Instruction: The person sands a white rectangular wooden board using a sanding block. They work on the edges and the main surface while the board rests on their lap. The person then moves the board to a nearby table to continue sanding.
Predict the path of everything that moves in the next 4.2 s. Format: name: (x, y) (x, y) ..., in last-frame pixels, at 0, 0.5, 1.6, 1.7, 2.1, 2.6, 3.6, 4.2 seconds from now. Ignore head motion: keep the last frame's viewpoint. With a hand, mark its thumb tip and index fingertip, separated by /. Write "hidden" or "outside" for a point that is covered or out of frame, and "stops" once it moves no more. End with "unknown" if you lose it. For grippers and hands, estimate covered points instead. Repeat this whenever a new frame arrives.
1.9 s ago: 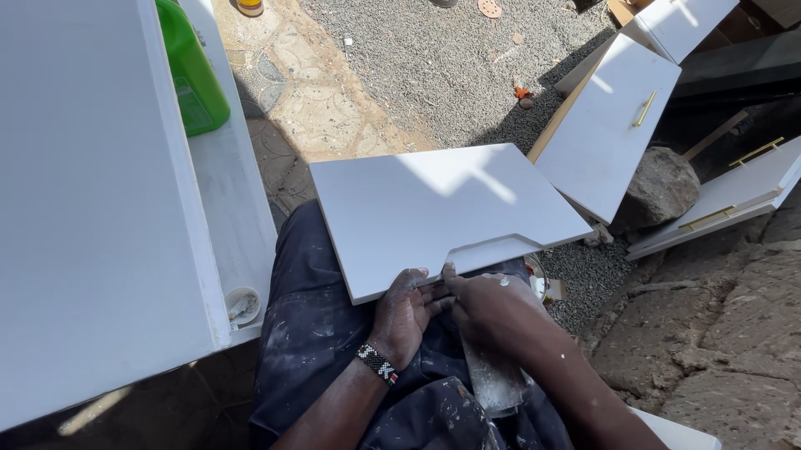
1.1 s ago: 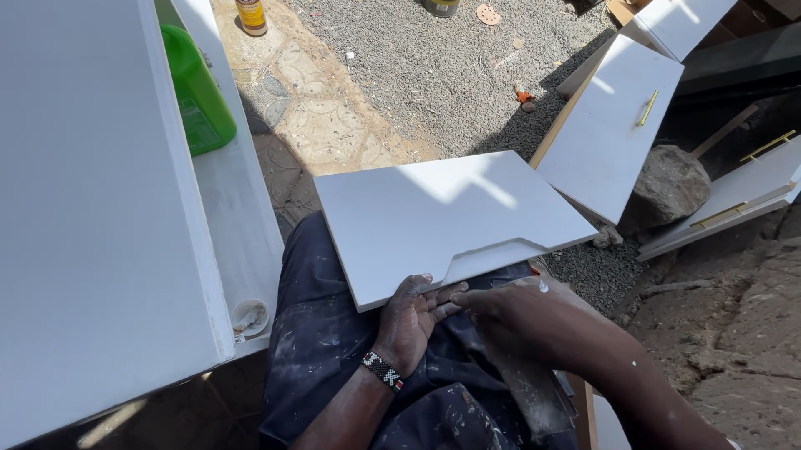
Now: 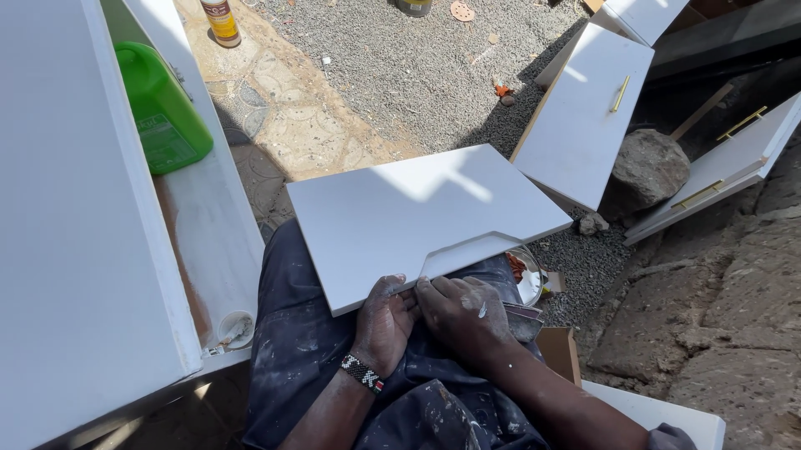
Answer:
folded gray sandpaper: (513, 323) (510, 327) (512, 335) (514, 332) (527, 329) (495, 369) (463, 285) (525, 263)
left hand: (400, 279)/(402, 279) (400, 275)/(409, 282) (402, 270)/(406, 273) (401, 270)/(406, 274) (399, 274)/(413, 272) (398, 275)/(415, 268) (403, 273)/(418, 266) (409, 273)/(427, 265)
right hand: (429, 295)/(429, 299) (408, 294)/(420, 299) (416, 304)/(416, 295) (416, 301)/(417, 296) (430, 280)/(442, 264) (475, 333)/(464, 309) (433, 259)/(443, 253) (474, 243)/(474, 242)

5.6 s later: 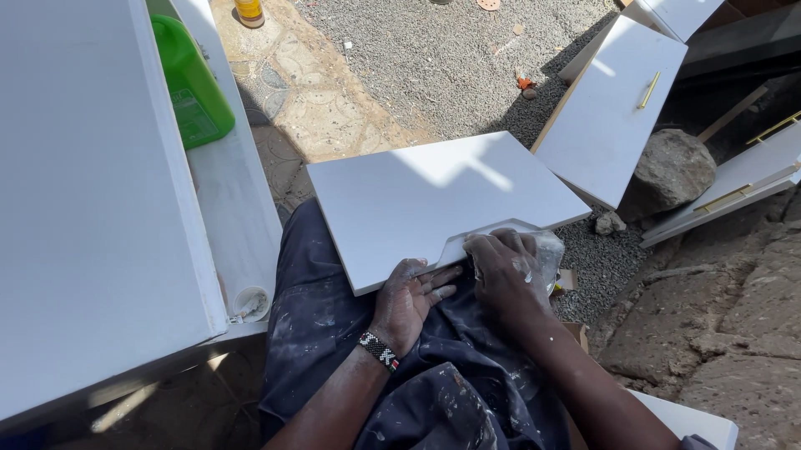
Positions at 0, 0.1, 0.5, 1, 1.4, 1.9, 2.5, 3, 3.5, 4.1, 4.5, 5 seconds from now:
folded gray sandpaper: (526, 260) (526, 262) (515, 267) (511, 252) (506, 249) (530, 258) (520, 260) (515, 250) (503, 259) (497, 273) (484, 268) (535, 248)
left hand: (423, 260)/(441, 257) (422, 260)/(441, 256) (423, 262)/(439, 259) (424, 259)/(438, 258) (424, 257)/(439, 255) (425, 259)/(438, 257) (428, 260)/(440, 256) (424, 257)/(437, 256) (426, 258)/(433, 259) (420, 261)/(429, 262) (421, 260)/(437, 257) (421, 262)/(423, 265)
right hand: (480, 259)/(468, 252) (484, 264)/(467, 249) (473, 263)/(475, 236) (461, 256)/(449, 253) (454, 256)/(451, 259) (471, 255)/(470, 256) (457, 257)/(462, 251) (464, 259)/(457, 244) (457, 278)/(445, 249) (455, 317)/(440, 256) (466, 266)/(472, 243) (530, 261)/(554, 264)

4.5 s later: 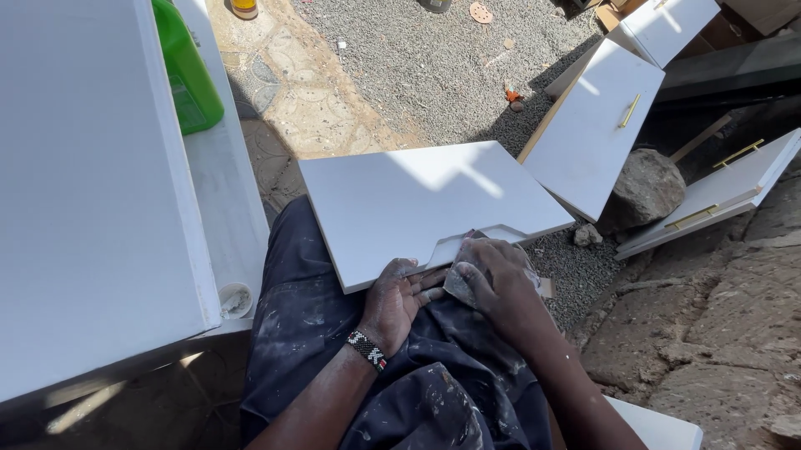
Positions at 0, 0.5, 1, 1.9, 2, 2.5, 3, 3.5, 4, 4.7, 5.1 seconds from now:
folded gray sandpaper: (476, 271) (527, 252) (499, 269) (475, 275) (482, 272) (501, 258) (484, 270) (478, 275) (482, 282) (482, 279) (474, 275)
right hand: (459, 268)/(464, 246) (522, 266)/(545, 269) (465, 273)/(466, 248) (441, 303)/(437, 277) (450, 306)/(441, 277) (461, 274)/(456, 253) (449, 286)/(439, 257) (441, 288)/(430, 265) (443, 311)/(431, 266) (432, 297)/(427, 277) (430, 293)/(420, 284)

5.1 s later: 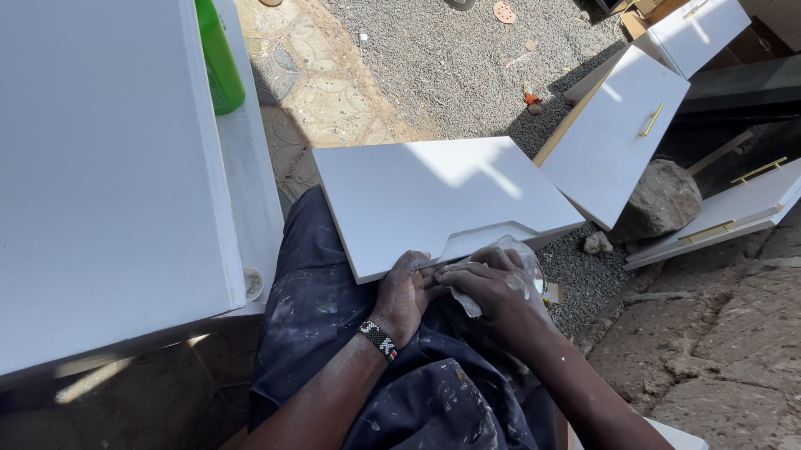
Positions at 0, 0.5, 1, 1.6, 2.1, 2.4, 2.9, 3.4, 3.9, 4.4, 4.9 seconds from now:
folded gray sandpaper: (493, 275) (514, 261) (499, 255) (504, 257) (496, 278) (505, 267) (494, 284) (492, 284) (490, 283) (492, 278) (524, 262)
right hand: (447, 290)/(438, 281) (469, 267)/(463, 253) (451, 270)/(451, 257) (458, 265)/(456, 251) (449, 280)/(442, 263) (461, 285)/(462, 247) (443, 282)/(449, 256) (436, 280)/(447, 253) (437, 292)/(440, 257) (444, 285)/(441, 264) (478, 259)/(473, 248)

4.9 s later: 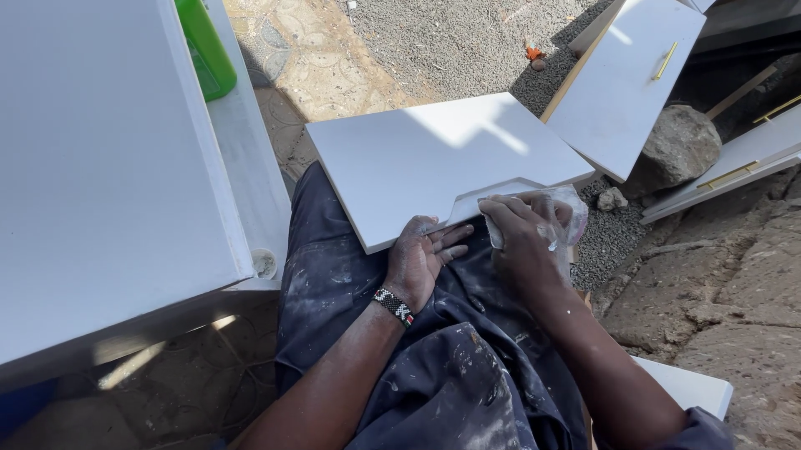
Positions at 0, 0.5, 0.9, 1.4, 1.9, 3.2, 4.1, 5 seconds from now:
white rectangular board with recessed handle: (437, 165) (436, 164) (438, 164) (437, 164) (439, 165) (474, 144) (262, 74) (113, 74)
folded gray sandpaper: (536, 219) (506, 208) (500, 235) (533, 236) (509, 255) (545, 274) (427, 208) (369, 187)
left hand: (435, 217)/(453, 215) (433, 219)/(452, 217) (429, 222)/(445, 219) (431, 220)/(450, 215) (430, 226)/(431, 226) (443, 206)/(444, 207) (151, 231)/(162, 225) (52, 289)/outside
right hand: (488, 220)/(482, 209) (466, 223)/(456, 217) (454, 254)/(444, 236) (477, 236)/(477, 237) (439, 294)/(425, 273) (554, 264)/(524, 255) (449, 108)/(448, 156) (331, 74)/(346, 106)

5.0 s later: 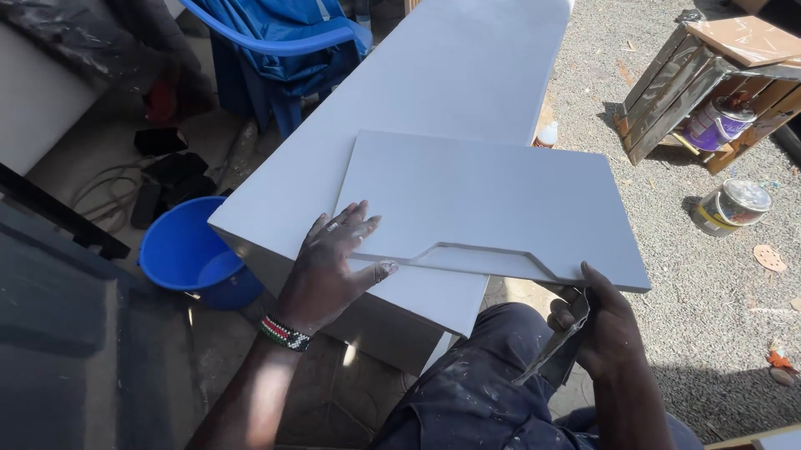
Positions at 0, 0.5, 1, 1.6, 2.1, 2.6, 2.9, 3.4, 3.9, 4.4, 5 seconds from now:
white rectangular board with recessed handle: (486, 206) (479, 202) (485, 207) (470, 187) (454, 185) (447, 181) (448, 183) (453, 187) (454, 194) (463, 197) (471, 197)
folded gray sandpaper: (558, 342) (580, 364) (687, 324) (599, 275) (488, 274) (491, 268) (468, 279) (505, 281) (491, 281) (481, 272) (510, 277)
left hand: (394, 268)/(381, 221) (401, 261)/(412, 238) (533, 314)/(545, 254) (393, 200)/(402, 220) (405, 202)/(414, 198) (400, 201)/(410, 198) (403, 206)/(413, 201) (401, 207)/(412, 202) (404, 210)/(413, 206) (410, 214)/(419, 208) (419, 216)/(429, 212)
right hand: (583, 264)/(579, 286) (605, 311)/(577, 304) (731, 309)/(706, 291) (542, 279)/(546, 247) (461, 289)/(440, 269) (459, 278)/(444, 263) (412, 307)/(413, 302) (476, 284)/(472, 257) (436, 304)/(427, 267) (428, 304)/(415, 279) (455, 298)/(442, 275)

